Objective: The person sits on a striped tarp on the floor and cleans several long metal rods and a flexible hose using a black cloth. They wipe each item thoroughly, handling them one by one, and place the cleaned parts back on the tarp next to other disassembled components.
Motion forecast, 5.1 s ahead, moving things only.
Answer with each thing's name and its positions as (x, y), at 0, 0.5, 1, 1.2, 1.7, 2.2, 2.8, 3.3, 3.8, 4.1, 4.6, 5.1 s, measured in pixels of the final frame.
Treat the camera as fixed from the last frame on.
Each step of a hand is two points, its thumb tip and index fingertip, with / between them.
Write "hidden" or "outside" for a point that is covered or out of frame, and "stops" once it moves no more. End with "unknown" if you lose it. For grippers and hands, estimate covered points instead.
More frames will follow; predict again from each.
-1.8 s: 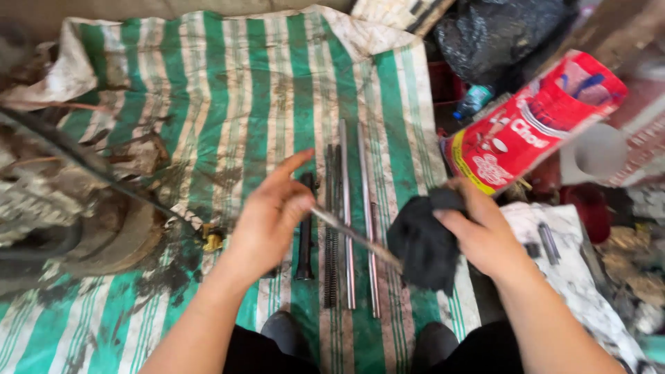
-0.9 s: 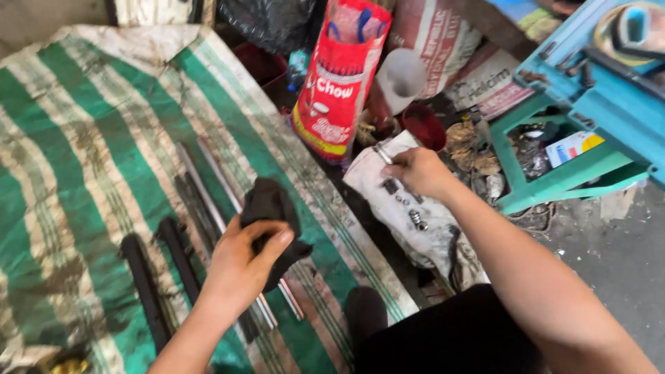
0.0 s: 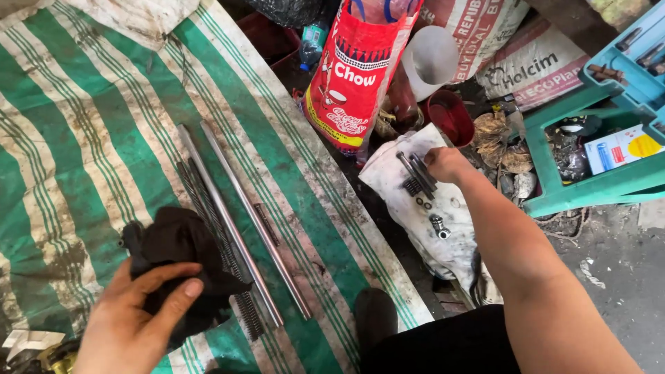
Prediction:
black cloth: (185, 268) (135, 276) (96, 311) (120, 308) (109, 310) (155, 299) (191, 317) (189, 329) (200, 324) (201, 290) (185, 310) (208, 296)
short metal damper rod with small spring: (267, 229) (267, 229) (263, 227) (266, 226) (263, 213) (201, 276) outside outside outside (146, 352) outside outside
left hand: (193, 287)/(195, 269) (113, 294)/(136, 260) (72, 348)/(74, 294) (109, 352)/(65, 291) (86, 340)/(94, 301) (134, 302)/(130, 277) (127, 304)/(154, 286) (164, 296)/(161, 276) (175, 346)/(165, 253) (241, 293)/(201, 247) (64, 291)/(87, 239) outside/(24, 245)
right hand: (435, 165)/(424, 163) (306, 190)/(312, 188) (267, 211)/(261, 200) (269, 214)/(262, 205) (273, 201)/(273, 190) (245, 213)/(234, 171) (251, 299)/(242, 242) (239, 333)/(245, 284) (234, 264)/(241, 232) (213, 279)/(225, 247) (237, 289)/(224, 258) (289, 226)/(261, 226)

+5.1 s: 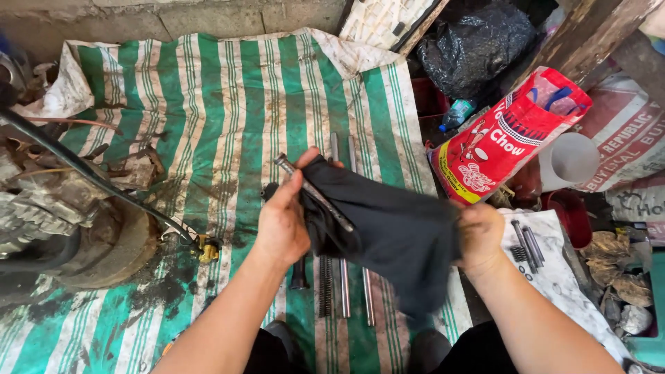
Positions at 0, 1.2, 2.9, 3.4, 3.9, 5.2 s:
black cloth: (387, 231) (454, 223) (390, 239) (354, 209) (382, 264) (376, 254)
short metal damper rod with small spring: (315, 193) (488, 143) hidden (360, 189) hidden (367, 230)
left hand: (299, 174)/(316, 150) (341, 247)/(336, 226) (334, 181)/(344, 179) (327, 170)/(338, 196) (379, 231)/(354, 253) (336, 223)/(342, 236)
right hand: (454, 214)/(430, 207) (403, 234)/(404, 229) (388, 216)/(364, 208) (393, 232)/(384, 217) (380, 247)/(373, 228) (399, 250)/(382, 247)

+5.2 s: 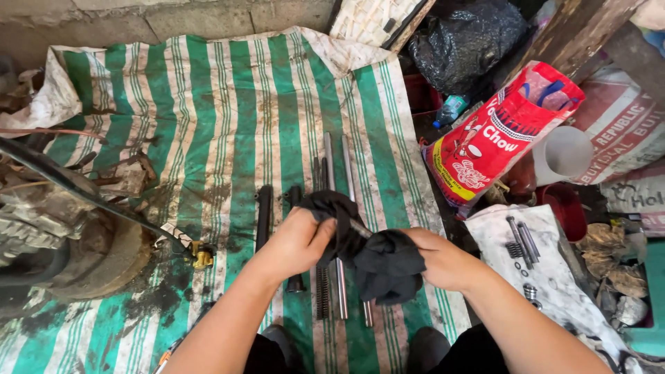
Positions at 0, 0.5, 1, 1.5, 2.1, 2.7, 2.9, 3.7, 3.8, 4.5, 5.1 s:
black cloth: (369, 252) (357, 245) (364, 251) (376, 253) (378, 264) (350, 243) (344, 232) (355, 236) (354, 246) (357, 247) (362, 234)
short metal damper rod with small spring: (359, 229) (355, 226) (375, 198) (355, 201) (365, 219) (361, 225) (363, 228) (372, 238) (373, 242) (377, 232) (377, 218)
left hand: (328, 223)/(334, 236) (322, 210)/(334, 219) (329, 215)/(340, 224) (370, 223)/(364, 240) (365, 236)/(371, 234) (334, 225)/(318, 237) (333, 231)/(320, 246) (345, 241)/(353, 238) (360, 246)/(357, 252) (342, 227)/(347, 230) (318, 221)/(318, 221)
right hand: (392, 248)/(376, 245) (396, 254)/(373, 245) (402, 249)/(388, 256) (381, 242)/(378, 253) (382, 259)/(379, 254) (392, 254)/(395, 259) (409, 246)/(416, 258) (390, 243)/(387, 244) (386, 245)/(386, 250) (388, 248)/(386, 240) (403, 225)/(403, 233)

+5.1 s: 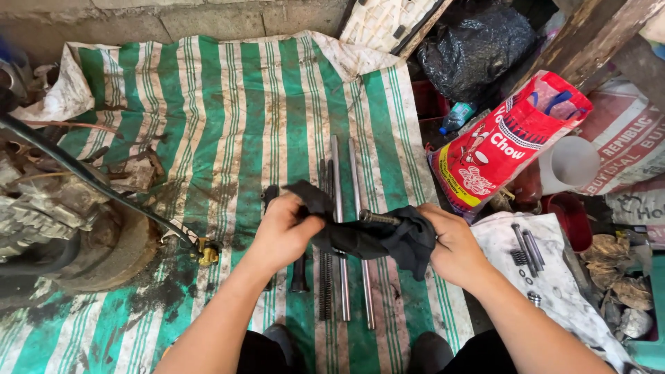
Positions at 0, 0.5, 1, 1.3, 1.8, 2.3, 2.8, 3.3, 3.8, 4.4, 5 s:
black cloth: (369, 235) (370, 237) (365, 250) (378, 243) (371, 254) (380, 253) (367, 251) (393, 276) (388, 270) (390, 294) (383, 296)
short metal damper rod with small spring: (384, 219) (388, 219) (389, 225) (387, 227) (380, 236) (380, 230) (370, 236) (371, 245) (368, 243) (367, 254) (366, 249)
left hand: (327, 220)/(327, 220) (313, 219)/(301, 218) (337, 215)/(332, 208) (342, 221)/(337, 205) (345, 238)/(344, 227) (343, 236)/(353, 227) (336, 234)/(338, 223) (344, 236)/(348, 232) (338, 236)/(343, 230) (335, 240)/(341, 244) (341, 234)/(346, 233)
right hand: (410, 227)/(409, 235) (410, 225)/(411, 234) (405, 233)/(404, 237) (407, 232)/(411, 243) (405, 234)/(405, 239) (406, 232)/(406, 241) (416, 240)/(407, 240) (402, 252)/(400, 268) (397, 254)/(400, 259) (401, 277)/(397, 274) (388, 273)/(385, 258)

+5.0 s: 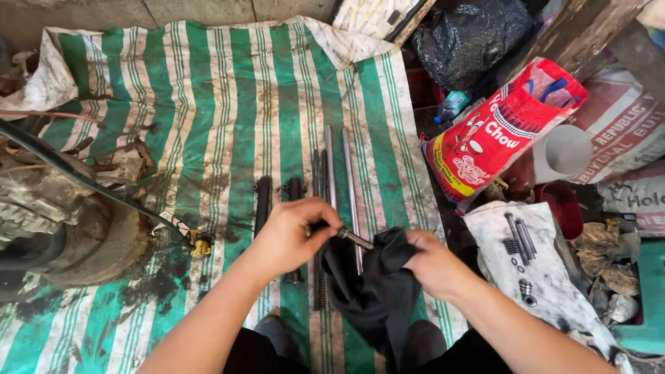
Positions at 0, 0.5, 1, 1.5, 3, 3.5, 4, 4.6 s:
black cloth: (376, 288) (378, 228) (376, 244) (369, 252) (383, 251) (389, 241) (388, 226) (368, 269)
short metal damper rod with small spring: (359, 241) (381, 219) (382, 225) (370, 206) (375, 221) (381, 208) (349, 192) (367, 224)
left hand: (334, 227)/(338, 225) (378, 243)/(376, 206) (387, 231)/(377, 219) (373, 208)/(370, 199) (357, 195)/(365, 209) (343, 191)/(350, 197) (307, 173)/(317, 178) (339, 200)/(344, 201)
right hand: (382, 265)/(379, 250) (385, 232)/(383, 216) (364, 238)/(363, 241) (379, 223)/(368, 226) (385, 241)/(387, 230) (408, 224)/(412, 216) (434, 219)/(429, 204) (388, 258)/(389, 260)

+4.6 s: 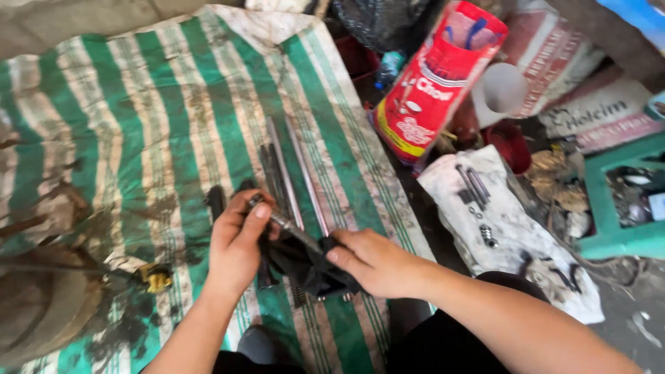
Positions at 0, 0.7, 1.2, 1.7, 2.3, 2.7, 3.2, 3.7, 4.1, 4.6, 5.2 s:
black cloth: (312, 267) (444, 283) (450, 272) (456, 261) (377, 154) (351, 176) (382, 203) (396, 219) (398, 207) (389, 196) (370, 191)
short metal damper rod with small spring: (289, 225) (432, 181) (467, 188) (466, 186) (466, 186) (466, 186) (466, 186) (466, 186) hidden hidden hidden
long coil spring: (286, 224) (286, 224) (286, 224) (286, 224) (286, 224) (286, 224) (286, 224) (288, 227) (290, 228) (288, 228) (270, 183)
left hand: (264, 204)/(272, 202) (409, 164)/(406, 172) (450, 170)/(444, 173) (430, 175)/(431, 176) (353, 153)/(356, 156) (339, 89)/(337, 115) (293, 263)/(289, 256) (291, 249)/(282, 244) (286, 247)/(279, 242) (295, 238)/(286, 240) (283, 199)/(283, 187)
right hand: (329, 251)/(333, 251) (414, 327)/(415, 318) unknown

